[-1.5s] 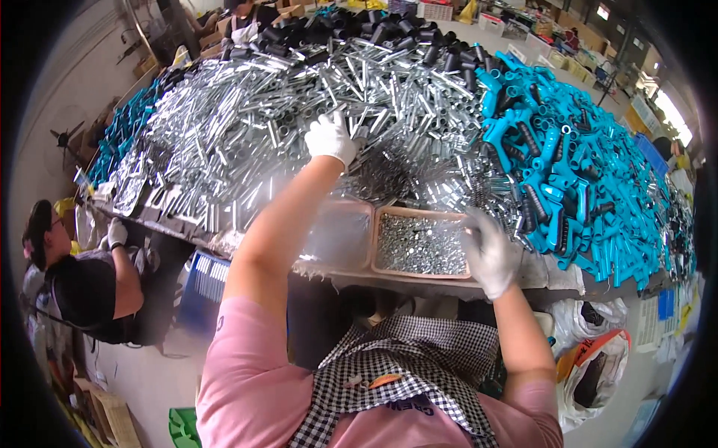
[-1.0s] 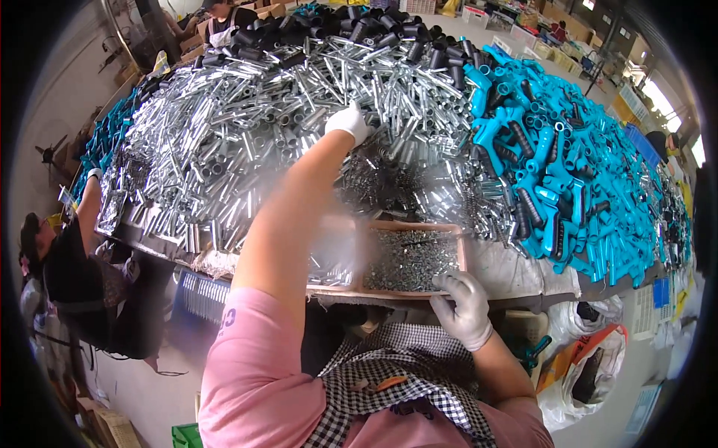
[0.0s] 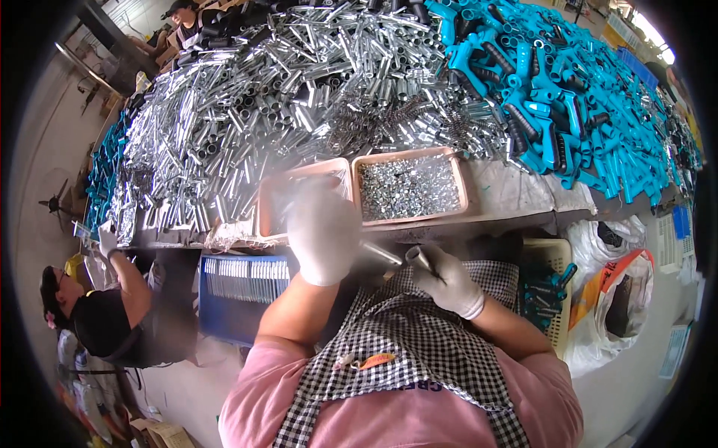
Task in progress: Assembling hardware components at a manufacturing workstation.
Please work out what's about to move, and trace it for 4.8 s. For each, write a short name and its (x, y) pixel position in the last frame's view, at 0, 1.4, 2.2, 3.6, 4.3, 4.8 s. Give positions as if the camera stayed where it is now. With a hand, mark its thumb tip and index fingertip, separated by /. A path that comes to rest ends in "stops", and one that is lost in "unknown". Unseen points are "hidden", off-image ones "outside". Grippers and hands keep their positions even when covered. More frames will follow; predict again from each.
slotted silver metal tube: (381, 253) (414, 237) (422, 214) (413, 217) (406, 271) (402, 282)
dark metal tube end piece: (420, 260) (439, 260) (449, 233) (448, 225) hidden hidden
left hand: (345, 196)/(359, 192) (306, 147)/(298, 134) (313, 157)/(309, 153) (343, 229)/(346, 206) (408, 289)/(400, 267) (400, 298)/(388, 285)
right hand: (413, 267)/(410, 256) (439, 253)/(421, 241) (435, 238)/(433, 221) (434, 229)/(430, 211) (416, 272)/(400, 239) (409, 286)/(383, 253)

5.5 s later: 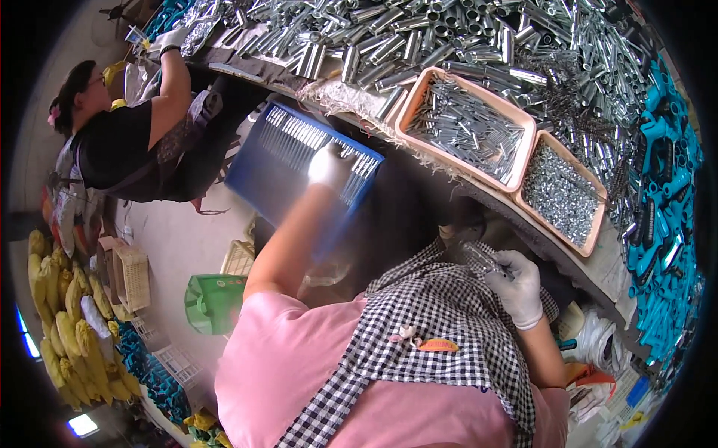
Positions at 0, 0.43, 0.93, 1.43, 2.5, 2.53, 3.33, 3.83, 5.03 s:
slotted silver metal tube: (480, 258) (478, 251) (472, 254) (492, 260) (499, 263) (499, 265) (507, 260) (507, 264) (569, 282)
dark metal tube end piece: (505, 272) (501, 270) (495, 278) (510, 286) (519, 286) (519, 287) (522, 290) (519, 292) (570, 305)
thin metal rod: hidden (354, 157) (408, 189) (458, 220) (479, 241) (479, 243) hidden hidden hidden
left hand: (361, 157)/(345, 150) (362, 168)/(349, 155) (393, 169)/(388, 168) (455, 203)/(450, 193) (475, 221)/(480, 229) (475, 223)/(481, 231) (497, 222)/(497, 230) (504, 232)/(499, 236) (616, 236)/(624, 228)
right hand: (485, 277)/(489, 262) (482, 273)/(488, 257) (482, 280)/(493, 260) (499, 284)/(510, 275) (504, 286)/(518, 284) (504, 287)/(518, 285) (508, 287)/(522, 279) (512, 286)/(515, 279) (561, 297)/(570, 292)

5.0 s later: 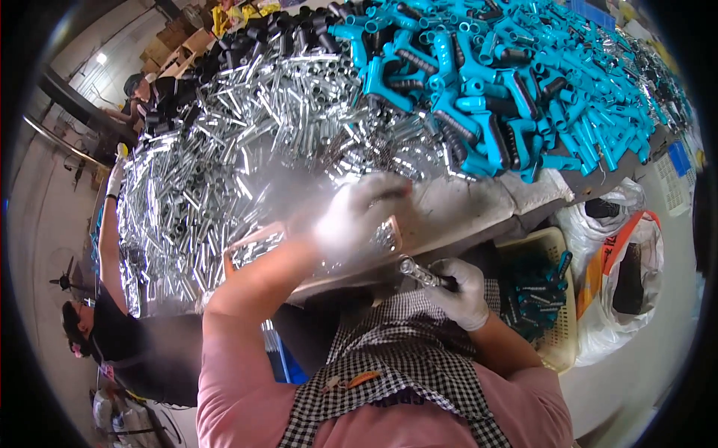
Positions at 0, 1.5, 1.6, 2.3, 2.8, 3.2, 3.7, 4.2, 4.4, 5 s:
slotted silver metal tube: (418, 273) (444, 291) (443, 293) (398, 312) (360, 306) (354, 312) hidden hidden hidden hidden
dark metal tube end piece: (445, 283) (471, 299) (470, 300) (429, 315) (392, 314) (384, 319) (379, 343) hidden hidden hidden
teal plastic barrel housing: hidden hidden hidden (260, 194) (256, 262) (305, 302) (335, 348) (351, 332) (351, 320) (356, 324)
teal plastic barrel housing: hidden hidden hidden (278, 180) (277, 206) stops
left hand: (393, 207)/(401, 187) (545, 172)/(542, 161) (549, 179)/(545, 165) (281, 209)/(262, 201) (246, 256)/(228, 238) (286, 295)/(280, 285) (308, 344)/(324, 338) (320, 304)/(321, 301) (289, 254)/(285, 240) (338, 325)/(330, 320)
right hand: (425, 290)/(430, 277) (452, 308)/(454, 291) (452, 308)/(454, 291) (414, 327)/(412, 311) (378, 324)/(380, 310) (373, 325)/(374, 308) (364, 359)/(365, 331) (354, 354)/(357, 334) (357, 339)/(367, 326) (358, 336)/(367, 318)

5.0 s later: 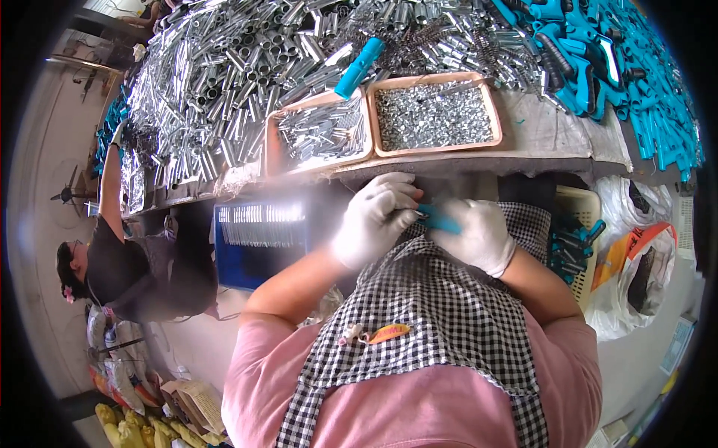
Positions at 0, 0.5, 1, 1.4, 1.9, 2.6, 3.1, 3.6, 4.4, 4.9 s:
dark metal tube end piece: hidden hidden hidden hidden hidden hidden (503, 235) (494, 236) (489, 233) hidden
teal plastic barrel housing: (433, 218) (428, 246) (442, 210) (447, 199) (446, 191) (449, 228) (481, 171) (469, 172) (460, 179) (447, 209)
left hand: (417, 215)/(409, 207) (420, 262)/(412, 231) (424, 202)/(430, 156) (410, 114)/(398, 112) (400, 128)/(397, 124) (415, 237)/(433, 214) (413, 131)/(402, 115) (422, 124)/(411, 121) (443, 168)/(440, 161) (431, 213)/(433, 193)
right hand: (427, 235)/(442, 215) (430, 264)/(435, 234) (458, 242)/(459, 201) (467, 232)/(472, 196) (463, 221)/(469, 187) (464, 252)/(456, 213) (489, 209)/(483, 166) (486, 201)/(470, 173) (483, 190)/(459, 188) (457, 228)/(438, 195)

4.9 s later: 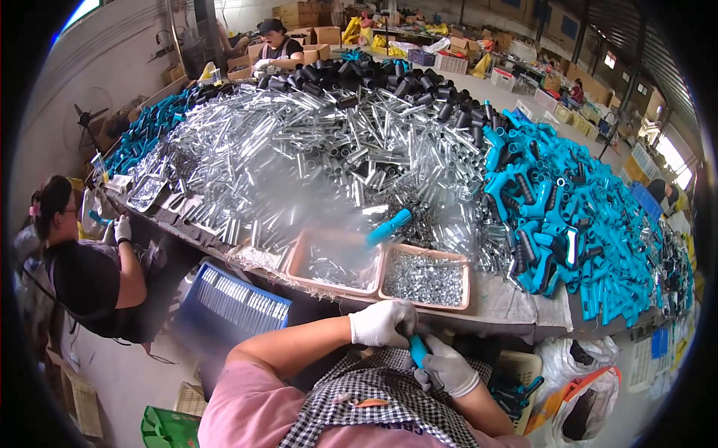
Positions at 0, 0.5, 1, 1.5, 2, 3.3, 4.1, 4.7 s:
teal plastic barrel housing: (416, 346) (413, 361) (454, 310) (494, 284) (489, 287) (498, 291) stops
handful of black plastic sleeves: hidden hidden hidden (477, 104) (472, 110) (432, 198) stops
left hand: (403, 346)/(410, 333) (394, 364)/(398, 348) (444, 304)/(441, 278) (489, 120)/(483, 101) (480, 123)/(466, 110) (438, 72)/(416, 54) (405, 160)/(399, 145) (375, 69)/(355, 57)
right hand: (421, 359)/(411, 336) (419, 378)/(416, 351) (462, 332)/(460, 303) (498, 297)/(491, 291) (495, 300)/(482, 296) (500, 277)/(485, 281) (507, 278)/(493, 283) (492, 265)/(480, 271)

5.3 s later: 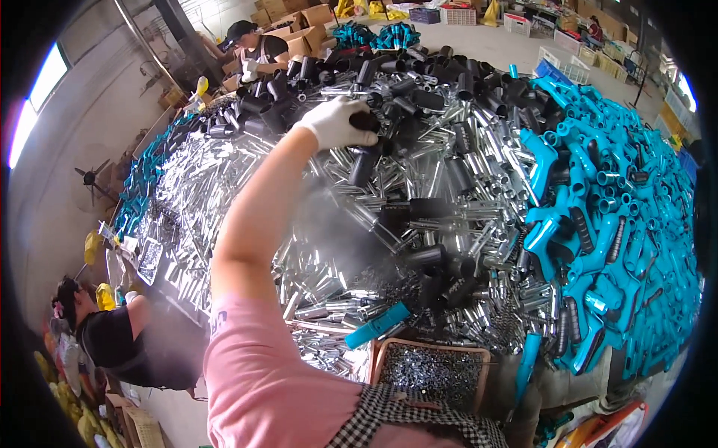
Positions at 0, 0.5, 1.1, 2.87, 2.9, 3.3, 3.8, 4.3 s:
dark metal tube end piece: hidden hidden (522, 402) outside outside hidden hidden hidden
teal plastic barrel housing: (527, 366) (525, 363) (535, 354) outside outside outside (412, 447) (436, 435)
handful of black plastic sleeves: (368, 121) (381, 214) (338, 223) stops
black plastic sleeve: hidden hidden hidden (385, 446) (386, 445) (402, 439) (409, 425) (423, 435)
teal pistol-grip handle: hidden hidden hidden (549, 409) (549, 409) (549, 409) (549, 409) (559, 380)
left hand: (371, 140)/(363, 112) (363, 228)/(369, 189) (260, 214)/(263, 190) (376, 436)/(399, 426) (381, 433)/(400, 426) (405, 441)/(421, 430) (408, 442)/(403, 426) (415, 445)/(414, 431)
right hand: (529, 364)/(515, 366) (528, 377)/(515, 377) (537, 371)/(520, 373) outside outside (520, 372)/(532, 357) (492, 415)/(488, 405) (532, 389)/(567, 363)

